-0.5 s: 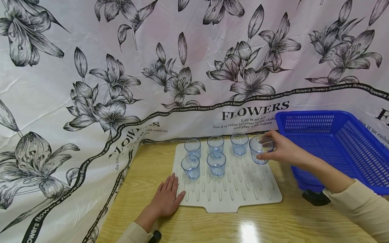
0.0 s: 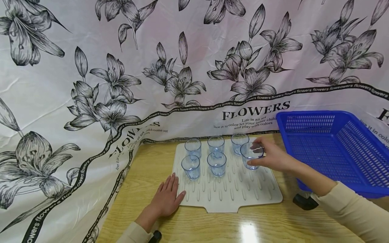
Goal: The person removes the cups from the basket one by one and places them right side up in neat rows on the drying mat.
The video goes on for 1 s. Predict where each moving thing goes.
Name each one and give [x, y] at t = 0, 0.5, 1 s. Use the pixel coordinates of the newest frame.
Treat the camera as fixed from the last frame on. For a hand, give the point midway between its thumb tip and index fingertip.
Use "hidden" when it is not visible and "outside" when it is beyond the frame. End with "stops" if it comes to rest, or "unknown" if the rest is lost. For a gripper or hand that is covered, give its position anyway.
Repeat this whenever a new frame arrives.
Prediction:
clear blue cup: [252, 155] [247, 159] [244, 162]
right hand: [251, 152] [248, 156] [244, 158]

